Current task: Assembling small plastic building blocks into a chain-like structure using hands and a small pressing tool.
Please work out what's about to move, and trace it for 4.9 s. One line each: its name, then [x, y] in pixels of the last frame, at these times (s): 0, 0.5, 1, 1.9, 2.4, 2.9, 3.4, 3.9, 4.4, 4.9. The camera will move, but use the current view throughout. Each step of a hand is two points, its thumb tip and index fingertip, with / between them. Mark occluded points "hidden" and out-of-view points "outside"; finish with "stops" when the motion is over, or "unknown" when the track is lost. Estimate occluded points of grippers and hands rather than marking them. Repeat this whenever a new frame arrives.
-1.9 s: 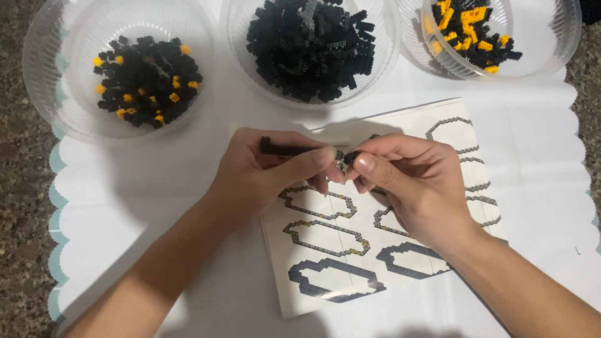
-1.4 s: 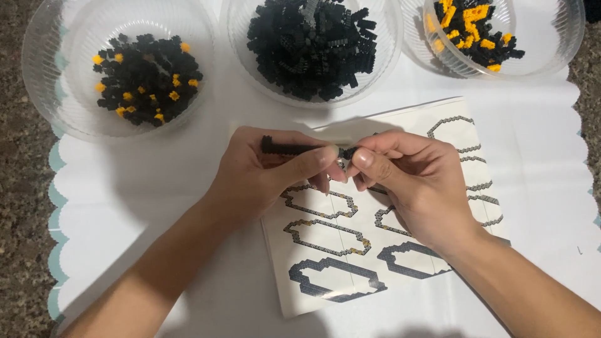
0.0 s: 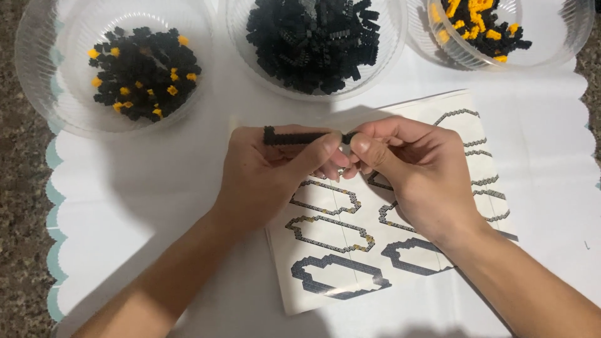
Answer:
left hand: [334, 139]/[344, 154] [337, 137]/[343, 137] [334, 141]/[339, 149] [328, 140]/[343, 157] [329, 140]/[345, 155] [329, 138]/[345, 157] [328, 137]/[343, 159] [328, 139]/[344, 157] [329, 141]/[342, 148] [332, 144]/[347, 163]

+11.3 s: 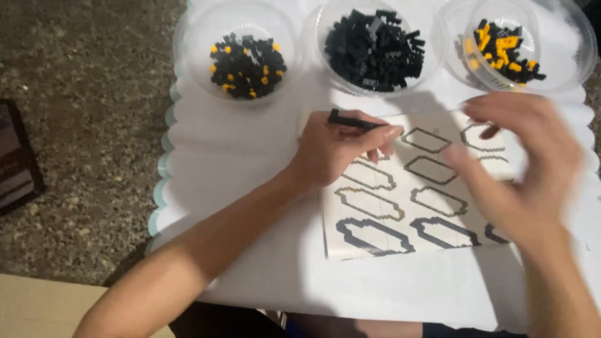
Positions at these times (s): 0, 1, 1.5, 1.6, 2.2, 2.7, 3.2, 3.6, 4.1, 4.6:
black building-block strip: [360, 123] [394, 144] [395, 138] [391, 140] [398, 142] [404, 132] [393, 130] [399, 140] [406, 136] [405, 144]
right hand: [442, 145]/[466, 113] [427, 135]/[432, 172] [427, 126]/[423, 170] [423, 127]/[421, 171] [436, 141]/[435, 163] [427, 130]/[429, 146] [413, 133]/[434, 143] [394, 147]/[407, 143] [397, 150]/[412, 134] [400, 160]/[413, 143]

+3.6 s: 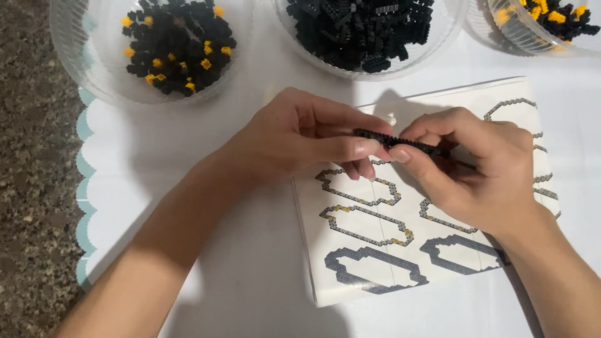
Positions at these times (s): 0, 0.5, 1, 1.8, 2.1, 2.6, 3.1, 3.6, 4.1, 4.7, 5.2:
black building-block strip: [402, 144] [412, 137] [410, 149] [418, 145] [420, 149] [419, 151] [423, 150] [420, 154] [416, 158] [421, 155] [418, 153]
left hand: [372, 147]/[393, 133] [363, 117]/[390, 117] [366, 121]/[387, 122] [360, 135]/[389, 130] [366, 139]/[388, 130] [366, 144]/[387, 132] [377, 149]/[382, 139] [376, 147]/[371, 149] [376, 146]/[369, 148] [378, 151]/[378, 147] [377, 149]/[376, 145]
right hand: [395, 152]/[413, 144] [398, 153]/[418, 130] [403, 165]/[420, 139] [412, 145]/[414, 143] [389, 163]/[414, 141] [391, 152]/[410, 141] [399, 153]/[420, 142] [402, 156]/[414, 149] [403, 160]/[409, 151] [398, 150]/[410, 172] [436, 153]/[414, 164]

